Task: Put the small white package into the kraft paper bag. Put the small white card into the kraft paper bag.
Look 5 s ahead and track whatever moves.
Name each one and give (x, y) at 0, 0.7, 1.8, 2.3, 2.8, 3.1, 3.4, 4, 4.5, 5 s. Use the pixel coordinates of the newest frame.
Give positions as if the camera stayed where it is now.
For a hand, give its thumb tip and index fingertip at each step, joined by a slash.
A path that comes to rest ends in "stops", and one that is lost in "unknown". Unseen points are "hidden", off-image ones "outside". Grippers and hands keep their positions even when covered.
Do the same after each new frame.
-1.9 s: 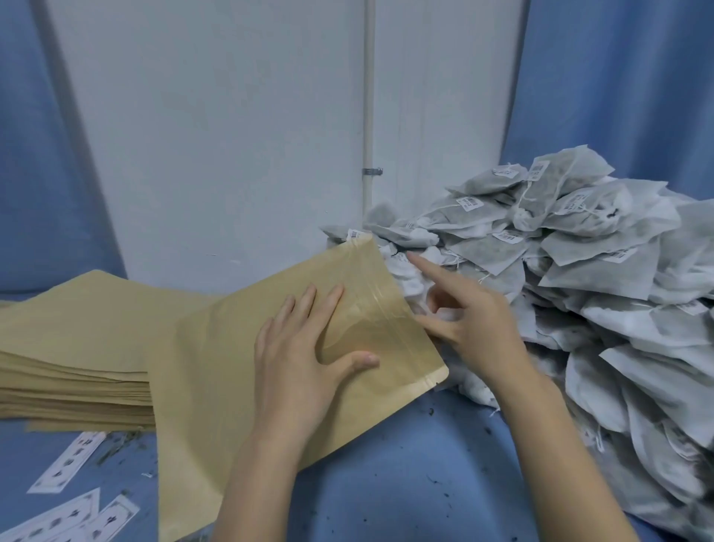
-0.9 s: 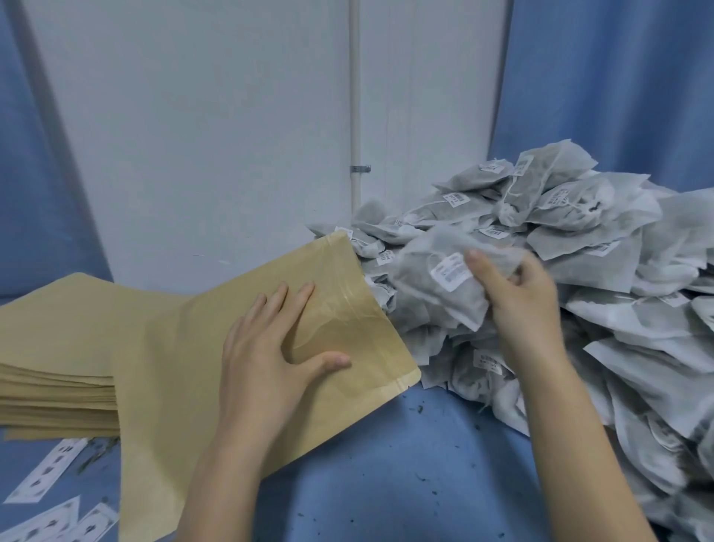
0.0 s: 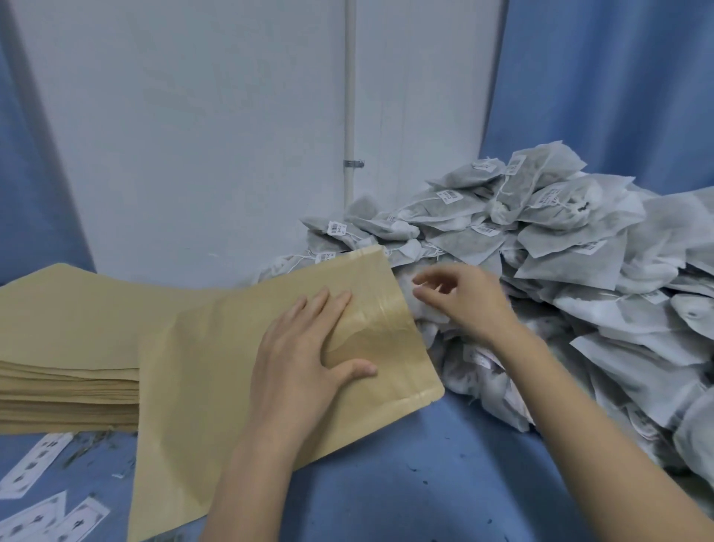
kraft paper bag with window: (279, 386) (275, 381) (229, 457) outside hidden hidden hidden hidden outside hidden
left hand: (381, 366)/(354, 283) (379, 365)/(352, 283) (406, 473)/(394, 308) outside outside outside outside outside outside unknown
right hand: (413, 290)/(408, 282) (471, 262)/(455, 261) unknown

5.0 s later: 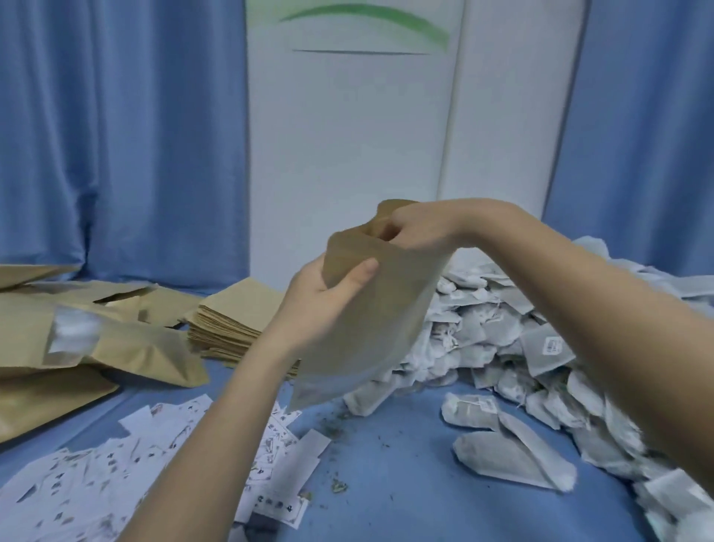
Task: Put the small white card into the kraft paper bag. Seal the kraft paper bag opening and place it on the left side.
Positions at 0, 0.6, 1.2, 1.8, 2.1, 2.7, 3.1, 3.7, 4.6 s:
kraft paper bag with window: (363, 307) (430, 373) (433, 365) (434, 374) (445, 367) (450, 367) (449, 367) (455, 363) (467, 381)
left hand: (375, 258)/(379, 254) (362, 260)/(385, 276) (374, 265)/(377, 284) (374, 268)/(368, 292) (389, 277)/(381, 289) (387, 279)/(382, 281) (377, 276)/(375, 280) (389, 277)/(386, 276) (390, 310)/(382, 300)
right hand: (357, 260)/(364, 268) (433, 280)/(446, 249) (392, 273)/(403, 277) (383, 283)/(404, 287) (400, 288)/(423, 287) (439, 291)/(465, 285) (461, 299)/(480, 285) (453, 297)/(474, 291) (497, 295)/(506, 289)

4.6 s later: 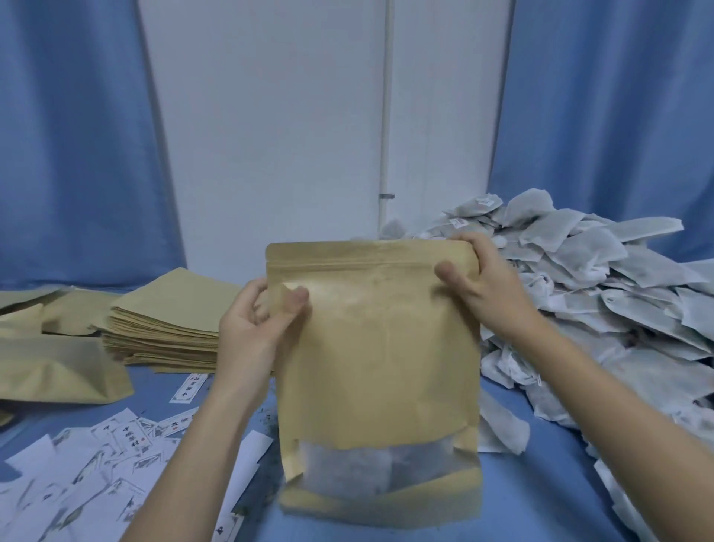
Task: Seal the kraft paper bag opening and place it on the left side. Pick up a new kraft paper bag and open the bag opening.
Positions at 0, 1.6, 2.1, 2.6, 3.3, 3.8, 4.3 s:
kraft paper bag with window: (377, 380) hidden hidden hidden outside stops
kraft paper bag with window: (178, 298) (178, 298) (178, 298) (200, 299) (214, 317) (238, 432) (237, 437)
left hand: (303, 294)/(297, 282) (272, 332)/(275, 332) (279, 352)/(284, 350) (242, 330)/(250, 339) (184, 401)/(219, 341) (246, 469)/(236, 387) (331, 361)/(302, 341)
right hand: (431, 261)/(443, 253) (258, 320)/(254, 320) (268, 331)/(266, 317) (265, 361)/(262, 354) (317, 296)/(287, 303) (350, 374)/(344, 363) (327, 385)/(318, 392)

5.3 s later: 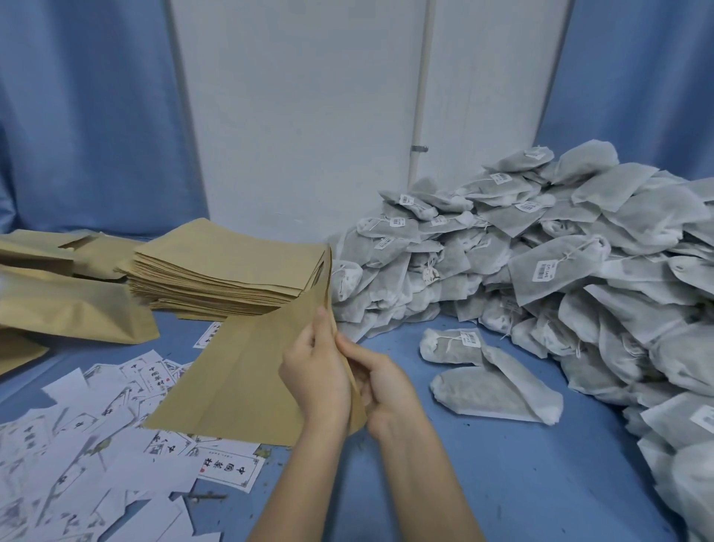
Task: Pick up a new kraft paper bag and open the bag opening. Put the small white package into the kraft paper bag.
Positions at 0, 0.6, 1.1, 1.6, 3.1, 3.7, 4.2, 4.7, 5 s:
kraft paper bag with window: (262, 374) (267, 372) (259, 371) (262, 377) hidden (352, 334) (303, 354) (299, 374) (314, 375)
slim white sachet: (523, 383) (523, 383) (523, 383) (523, 383) (523, 383) (523, 383) (513, 368) (502, 352) hidden
left hand: (316, 309)/(332, 354) (343, 327)/(354, 357) (327, 341)/(339, 363) (334, 335)/(334, 353) unknown
right hand: (329, 336)/(318, 337) (361, 355)/(348, 369) (350, 365)/(345, 383) (356, 345)/(354, 362) unknown

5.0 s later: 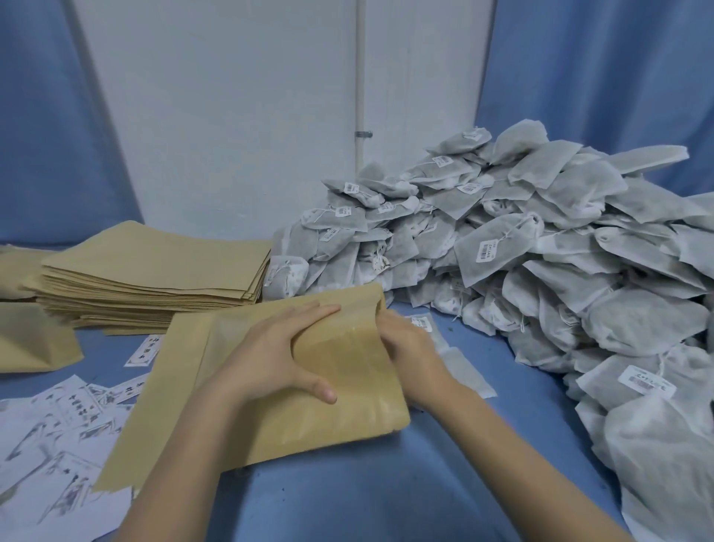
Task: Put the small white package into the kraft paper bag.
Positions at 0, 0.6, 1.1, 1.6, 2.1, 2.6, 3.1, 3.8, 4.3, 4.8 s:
kraft paper bag with window: (257, 382) (245, 389) (249, 385) (248, 385) (259, 385) (260, 395) (251, 393) (268, 389) (259, 357) (159, 368)
plump white sachet: (466, 373) (427, 376) (392, 338) hidden hidden hidden hidden hidden hidden hidden
small white sachet with label: (424, 329) (424, 329) (406, 331) (394, 332) (392, 328) hidden hidden hidden hidden hidden
left hand: (338, 406)/(345, 305) (328, 398)/(328, 306) (333, 395)/(334, 303) (331, 387)/(327, 305) (345, 390)/(343, 306) (369, 372)/(345, 309) (358, 347)/(337, 308) (368, 354)/(349, 313) (361, 324)/(339, 282) (243, 322)/(227, 285)
right hand: (365, 338)/(359, 337) (436, 392)/(427, 350) (371, 354)/(371, 328) (413, 344)/(404, 316) (383, 355)/(382, 325) (400, 328)/(391, 321) (493, 243)/(503, 250) (356, 343)/(351, 348) unknown

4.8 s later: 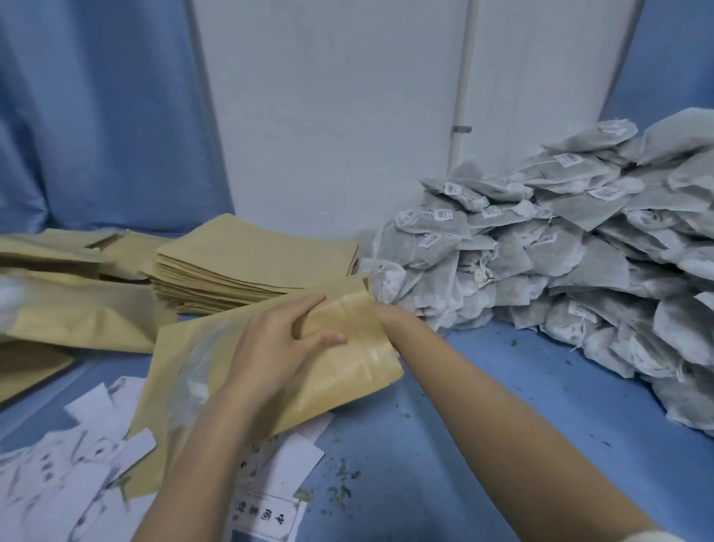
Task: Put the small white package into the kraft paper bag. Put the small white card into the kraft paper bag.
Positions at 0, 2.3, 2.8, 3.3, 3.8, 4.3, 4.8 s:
kraft paper bag with window: (262, 374) (375, 358) (40, 434) (62, 426) (58, 430) (51, 436) (117, 428)
small white printed card: hidden hidden hidden hidden hidden (293, 380) (293, 347)
left hand: (346, 334)/(329, 291) (512, 382)/(497, 292) (186, 402)/(189, 329) (195, 409)/(197, 342) (186, 406)/(190, 339) (181, 404)/(185, 340) (202, 380)/(213, 321)

